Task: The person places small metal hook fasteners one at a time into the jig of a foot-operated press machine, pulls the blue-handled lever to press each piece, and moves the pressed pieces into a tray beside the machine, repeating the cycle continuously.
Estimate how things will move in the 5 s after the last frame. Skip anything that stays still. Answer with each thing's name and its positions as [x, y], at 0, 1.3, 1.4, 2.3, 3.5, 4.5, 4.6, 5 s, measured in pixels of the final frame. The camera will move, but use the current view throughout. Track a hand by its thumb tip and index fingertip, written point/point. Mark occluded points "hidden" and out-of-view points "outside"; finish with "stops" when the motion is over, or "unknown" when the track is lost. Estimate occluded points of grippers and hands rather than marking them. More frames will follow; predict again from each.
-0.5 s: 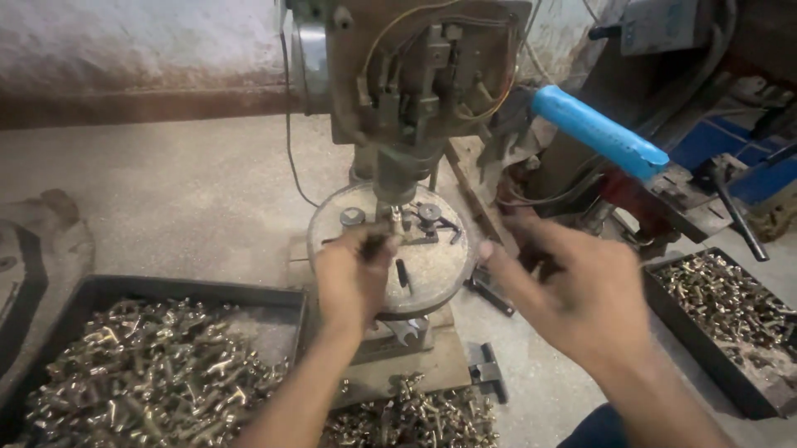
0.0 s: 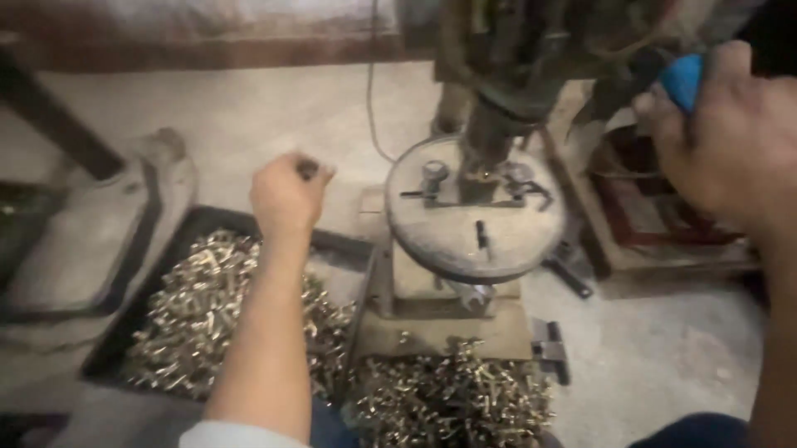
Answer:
blue-handled press lever: [685, 85] outside outside [665, 93] [789, 73] [686, 84] [678, 85] [648, 98]
small metal hook fastener: [481, 177] [497, 154] [503, 166] hidden hidden hidden hidden hidden
small metal hook fastener: hidden [395, 161] [431, 170] [473, 174] [500, 161] hidden hidden hidden
small metal hook fastener: hidden hidden hidden hidden [332, 196] [474, 170] stops
left hand: [339, 176]/[319, 172] [394, 168]/[393, 156] [426, 172]/[428, 160] [306, 198]/[293, 196] [335, 196]/[335, 186] [343, 165]/[322, 162] [305, 208]/[293, 208] [288, 250]/[289, 253]
right hand: [658, 97]/[712, 80] [471, 164]/[505, 178] [477, 175]/[516, 179] [633, 116]/[655, 97] [471, 174]/[507, 183] unknown

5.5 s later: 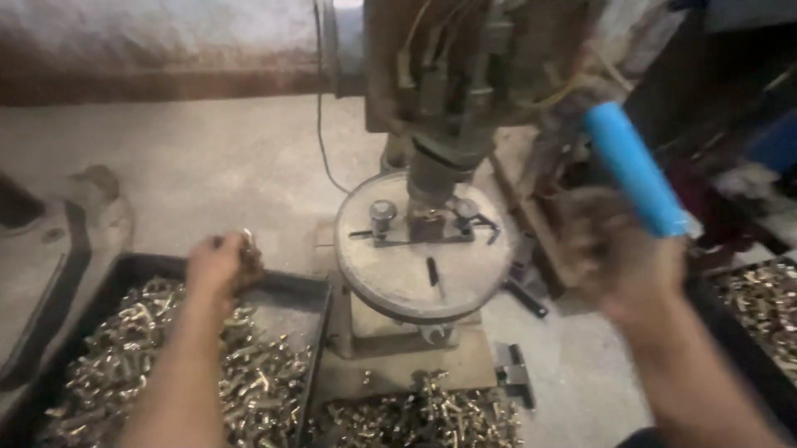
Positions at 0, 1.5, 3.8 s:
blue-handled press lever: [636, 168] [606, 132] [606, 134]
small metal hook fastener: [248, 240] [442, 197] hidden
left hand: [244, 236]/[245, 245] [263, 301]/[243, 302] [249, 258]/[240, 253]
right hand: [649, 172]/[572, 198] [586, 136]/[608, 129] [572, 151]/[595, 132]

